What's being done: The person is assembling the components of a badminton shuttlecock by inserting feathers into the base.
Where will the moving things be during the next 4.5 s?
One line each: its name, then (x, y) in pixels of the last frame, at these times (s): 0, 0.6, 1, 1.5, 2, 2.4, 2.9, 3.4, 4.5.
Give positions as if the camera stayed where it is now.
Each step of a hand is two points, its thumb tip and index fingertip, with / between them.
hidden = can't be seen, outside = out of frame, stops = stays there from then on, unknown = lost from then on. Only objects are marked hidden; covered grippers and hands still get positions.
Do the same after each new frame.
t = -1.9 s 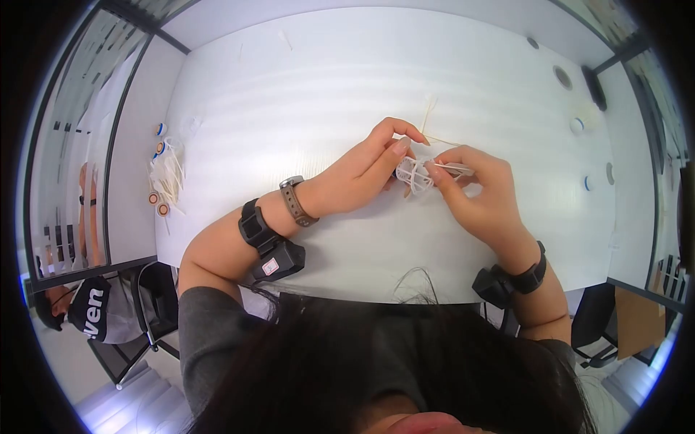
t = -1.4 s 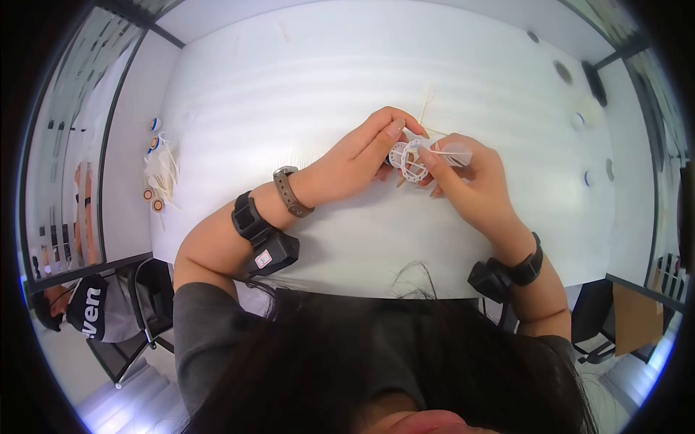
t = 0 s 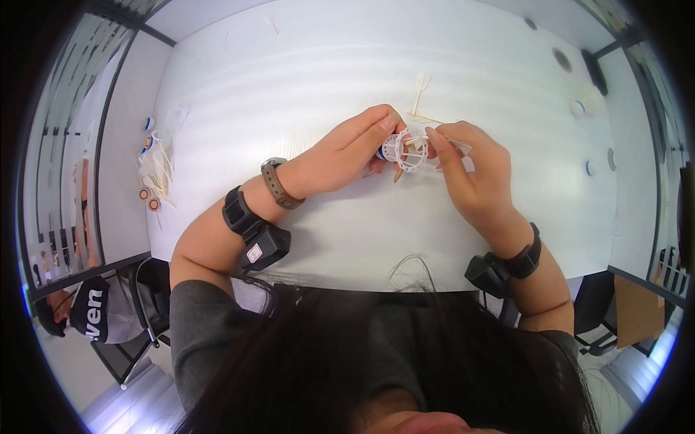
white plastic shuttlecock base with blue band: (403, 150) (396, 152) (396, 155) (402, 174) (408, 177) (409, 185) (407, 171) (406, 162) (429, 111)
white feather: (447, 143) (439, 143) (436, 153) (436, 172) (432, 174) (430, 181) (440, 173) (447, 154) (431, 149)
left hand: (391, 118)/(401, 143) (390, 116)/(404, 137) (392, 119)/(407, 124) (397, 140)/(413, 130) (401, 150)/(413, 122) (404, 155)/(415, 124) (397, 143)/(414, 121) (398, 134)/(412, 131) (396, 143)/(417, 113)
right hand: (434, 138)/(430, 134) (422, 143)/(419, 157) (414, 159)/(416, 156) (418, 175)/(416, 169) (411, 174)/(418, 169) (408, 177)/(417, 176) (420, 173)/(425, 171) (422, 162)/(425, 162) (434, 141)/(431, 134)

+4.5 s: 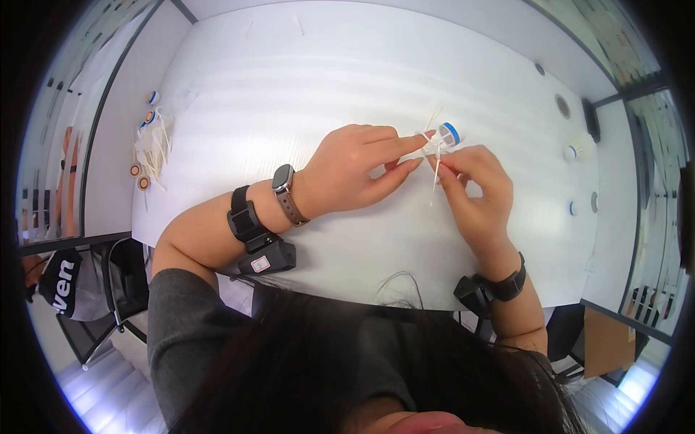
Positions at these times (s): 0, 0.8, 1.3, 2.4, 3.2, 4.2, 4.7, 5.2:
white plastic shuttlecock base with blue band: (441, 139) (433, 147) (426, 160) (422, 167) (411, 172) (410, 170) (408, 173) (407, 179)
white feather: (437, 174) (449, 169) (450, 171) (453, 165) (453, 171) (452, 180) (449, 184) (445, 189)
left hand: (405, 163)/(431, 139) (403, 169)/(415, 157) (411, 173)/(410, 166) (395, 165)/(396, 168) (404, 190)/(422, 153) (398, 180)/(421, 154) (398, 184)/(417, 160) (398, 188)/(413, 165)
right hand: (441, 167)/(440, 160) (430, 173)/(430, 162) (424, 165)/(426, 173) (431, 157)/(431, 175) (432, 165)/(429, 179) (437, 173)/(442, 179) (433, 176)/(438, 182) (429, 180)/(434, 186)

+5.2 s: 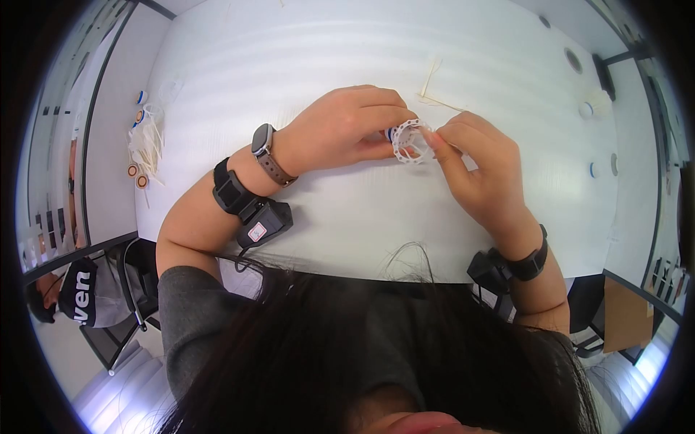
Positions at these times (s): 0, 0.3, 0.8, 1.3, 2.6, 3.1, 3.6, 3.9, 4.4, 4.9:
white plastic shuttlecock base with blue band: (408, 140) (407, 139) (415, 141) (413, 157) (414, 134) (414, 134) (412, 135) (404, 120) (410, 119) (391, 130)
white feather: (452, 148) (453, 146) (454, 144) (450, 164) (456, 131) (448, 116) (454, 118) (467, 111) (476, 114) (461, 91)
left hand: (400, 151)/(413, 123) (400, 150)/(412, 123) (401, 147)/(422, 121) (393, 142)/(433, 128) (395, 134)/(428, 110) (398, 144)/(405, 117) (408, 151)/(408, 122) (393, 136)/(403, 109) (397, 131)/(400, 104) (388, 147)/(388, 124)
right hand: (432, 138)/(439, 144) (429, 138)/(436, 143) (427, 140)/(434, 145) (429, 155)/(433, 155) (432, 143)/(435, 122) (459, 112)/(445, 123) (479, 107)/(464, 127) (493, 104)/(476, 121) (493, 117)/(484, 119) (492, 94)/(479, 89)

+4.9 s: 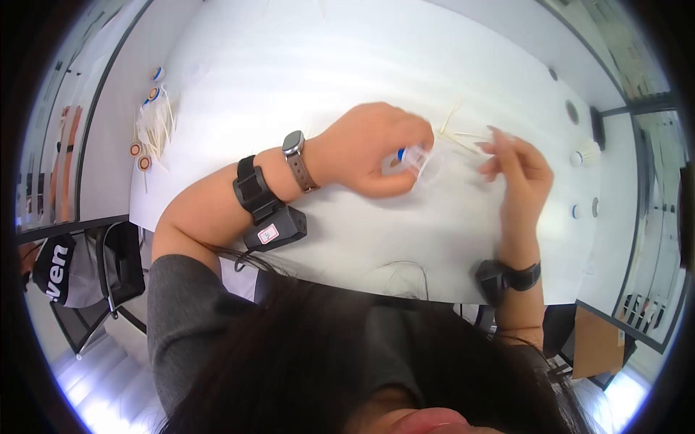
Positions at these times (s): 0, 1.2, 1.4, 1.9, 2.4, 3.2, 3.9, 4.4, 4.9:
white plastic shuttlecock base with blue band: (417, 161) (422, 173) (420, 129) (423, 141) (422, 145) (419, 126) (418, 129) (412, 125) (423, 169)
white feather: (481, 137) (239, 44) stops
white feather: (457, 143) (457, 143) (438, 153) (437, 167) (444, 181) (440, 181) (433, 180) (486, 163) (494, 182)
left hand: (412, 174)/(416, 155) (415, 180)/(421, 163) (416, 151)/(425, 117) (420, 173)/(423, 134) (419, 174)/(420, 142) (435, 172)/(426, 143) (432, 169)/(422, 141) (422, 159)/(426, 138) (428, 198)/(419, 168)
right hand: (504, 142)/(493, 135) (460, 194)/(458, 153) (454, 188)/(451, 151) (465, 184)/(461, 164) (452, 187)/(472, 183) (452, 192)/(460, 199) (452, 196)/(453, 189) (473, 172)/(473, 166) (476, 180)/(467, 162)

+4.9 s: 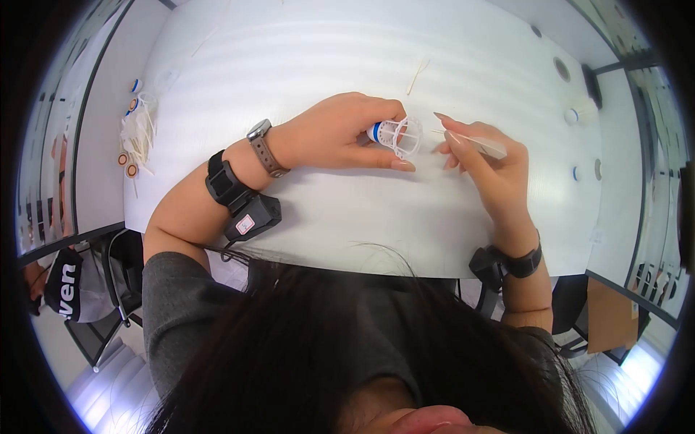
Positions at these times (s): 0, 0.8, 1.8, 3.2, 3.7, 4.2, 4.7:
white feather: (475, 142) (464, 140) (452, 134) (441, 134) (449, 138) (459, 128) (458, 109)
left hand: (403, 167)/(391, 136) (396, 158)/(394, 134) (399, 155)/(406, 128) (404, 153)/(423, 119) (401, 161)/(424, 124) (403, 153)/(417, 118) (406, 158)/(415, 131)
right hand: (452, 140)/(440, 122) (440, 140)/(430, 122) (449, 134)/(441, 120) (448, 136)/(442, 150) (453, 138)/(441, 145) (472, 124)/(461, 139) (474, 113)/(462, 102)

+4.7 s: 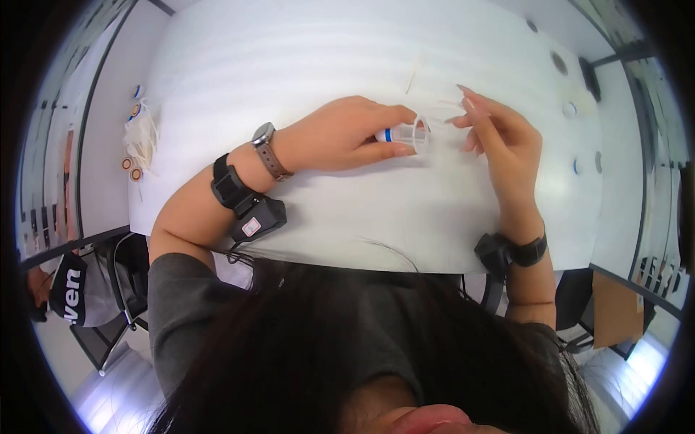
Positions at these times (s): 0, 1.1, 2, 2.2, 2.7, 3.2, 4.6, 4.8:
white plastic shuttlecock base with blue band: (405, 135) (404, 136) (365, 60) (371, 70) (364, 67) (353, 53) (349, 57) (343, 54)
white feather: (456, 105) outside stops
white feather: (414, 74) (414, 74) (414, 97) (416, 97) (407, 87) (409, 91) (438, 94) (439, 99)
left hand: (406, 154)/(415, 128) (407, 155)/(414, 131) (372, 61)/(384, 60) (377, 68)/(393, 74) (371, 61)/(381, 69) (357, 53)/(377, 60) (337, 39)/(365, 66) (336, 43)/(357, 58)
right hand: (471, 108)/(460, 98) (444, 121)/(438, 76) (416, 132)/(420, 89) (413, 128)/(429, 89) (433, 108)/(431, 100) (438, 119)/(437, 102) (451, 100)/(453, 99) (449, 106)/(451, 103)

